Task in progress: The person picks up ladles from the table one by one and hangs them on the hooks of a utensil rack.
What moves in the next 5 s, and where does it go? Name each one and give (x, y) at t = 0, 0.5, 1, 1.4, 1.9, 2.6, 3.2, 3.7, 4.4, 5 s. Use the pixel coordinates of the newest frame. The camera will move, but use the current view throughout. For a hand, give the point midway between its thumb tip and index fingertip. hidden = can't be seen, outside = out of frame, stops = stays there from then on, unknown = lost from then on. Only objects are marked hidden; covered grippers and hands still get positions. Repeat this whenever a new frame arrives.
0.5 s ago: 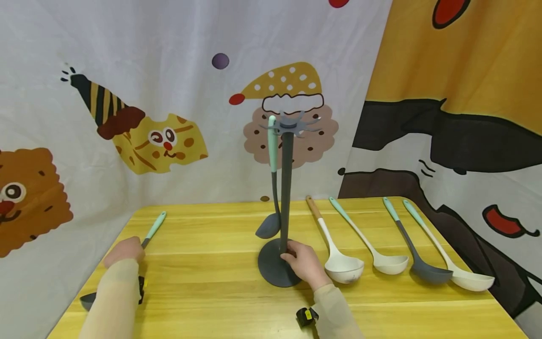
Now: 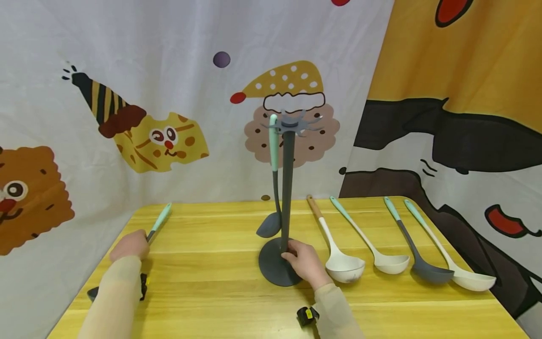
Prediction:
dark grey ladle with mint handle: (150, 237) (160, 227) (170, 219) (176, 211) (184, 207) (201, 201) (212, 198) (222, 194) (236, 190) (247, 190)
left hand: (144, 243) (157, 232) (168, 223) (174, 216) (185, 207) (201, 203) (214, 201) (225, 199) (239, 197) (251, 196)

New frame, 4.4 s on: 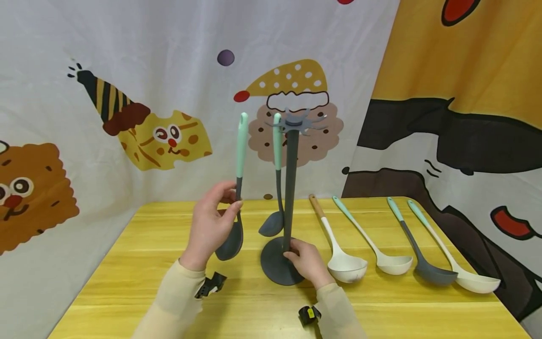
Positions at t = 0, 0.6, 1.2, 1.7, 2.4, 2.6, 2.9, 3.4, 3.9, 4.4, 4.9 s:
dark grey ladle with mint handle: (239, 189) (250, 189) (256, 189) (259, 189) (267, 191) (269, 192) (273, 193) (275, 192) stops
left hand: (242, 196) (254, 195) (260, 197) (263, 197) (271, 200) (273, 201) (277, 202) (280, 201) (276, 199) (266, 198) (265, 203)

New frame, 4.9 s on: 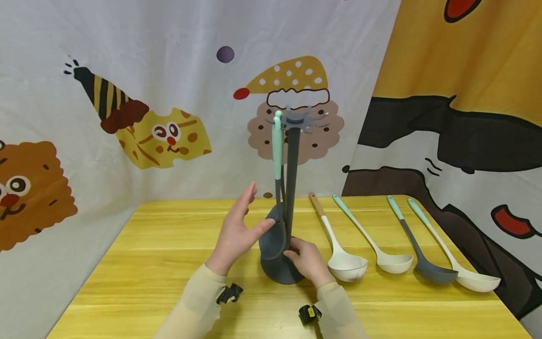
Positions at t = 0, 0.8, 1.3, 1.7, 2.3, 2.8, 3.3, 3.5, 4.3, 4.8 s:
left hand: (265, 202) (259, 213) (253, 224) (247, 232) unknown
right hand: (286, 249) (285, 248) (293, 240) (302, 235) (325, 230) (338, 227) (338, 221) (336, 220) (329, 215) (326, 218)

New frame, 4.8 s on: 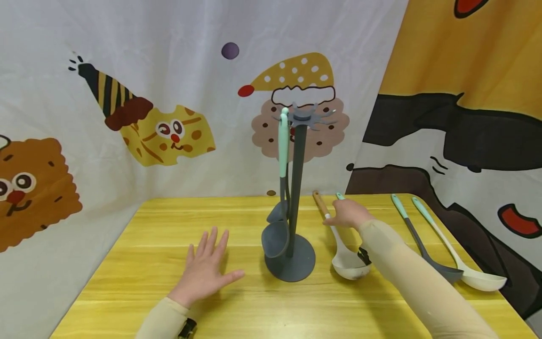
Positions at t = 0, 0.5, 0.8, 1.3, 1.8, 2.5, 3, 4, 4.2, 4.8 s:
white ladle with wooden handle: (335, 234) (335, 234) (335, 234) (335, 234) (335, 234) (334, 232) (339, 218) (348, 179) (350, 177) (354, 175)
right hand: (330, 217) (332, 226) (331, 226) (330, 229) (333, 231) (334, 227) (337, 215) (348, 180) (349, 178) (352, 178)

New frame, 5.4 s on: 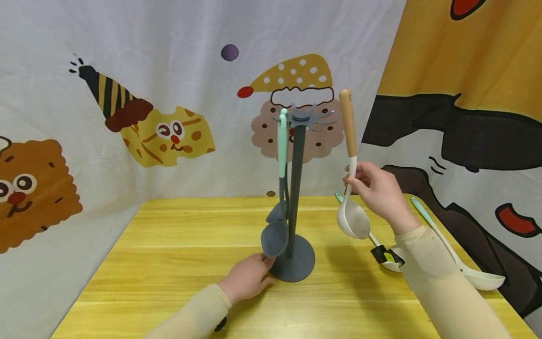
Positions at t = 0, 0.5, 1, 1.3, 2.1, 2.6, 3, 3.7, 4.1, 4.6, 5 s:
white ladle with wooden handle: (352, 171) (349, 174) (350, 175) (350, 176) (353, 181) (345, 190) (334, 197) (326, 202) (323, 204) (327, 201) (328, 199)
left hand: (276, 271) (276, 272) (275, 274) (274, 274) (274, 272) (274, 272) (274, 273) (274, 273) (275, 273) (270, 274) (263, 267)
right hand: (348, 177) (344, 181) (344, 182) (343, 183) (346, 189) (340, 205) (332, 212) (324, 217) (322, 219) (325, 216) (326, 214)

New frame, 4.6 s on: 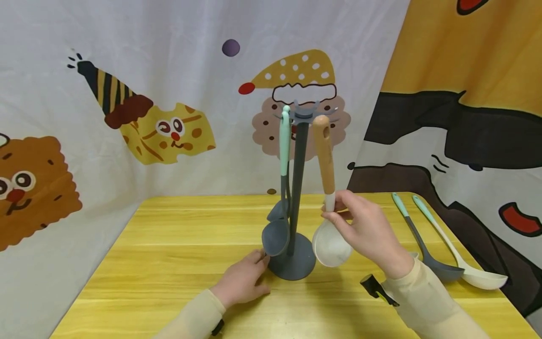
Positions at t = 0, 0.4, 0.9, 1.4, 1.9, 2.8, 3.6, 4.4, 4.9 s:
white ladle with wooden handle: (329, 200) (330, 198) (323, 197) (314, 196) (310, 197) stops
left hand: (271, 272) (264, 266) (263, 255) (262, 247) (260, 243) (250, 246) (229, 241) (218, 241) (211, 242)
right hand: (328, 215) (328, 213) (321, 212) (313, 211) (307, 213) (337, 223) (355, 218) (356, 221) (359, 225)

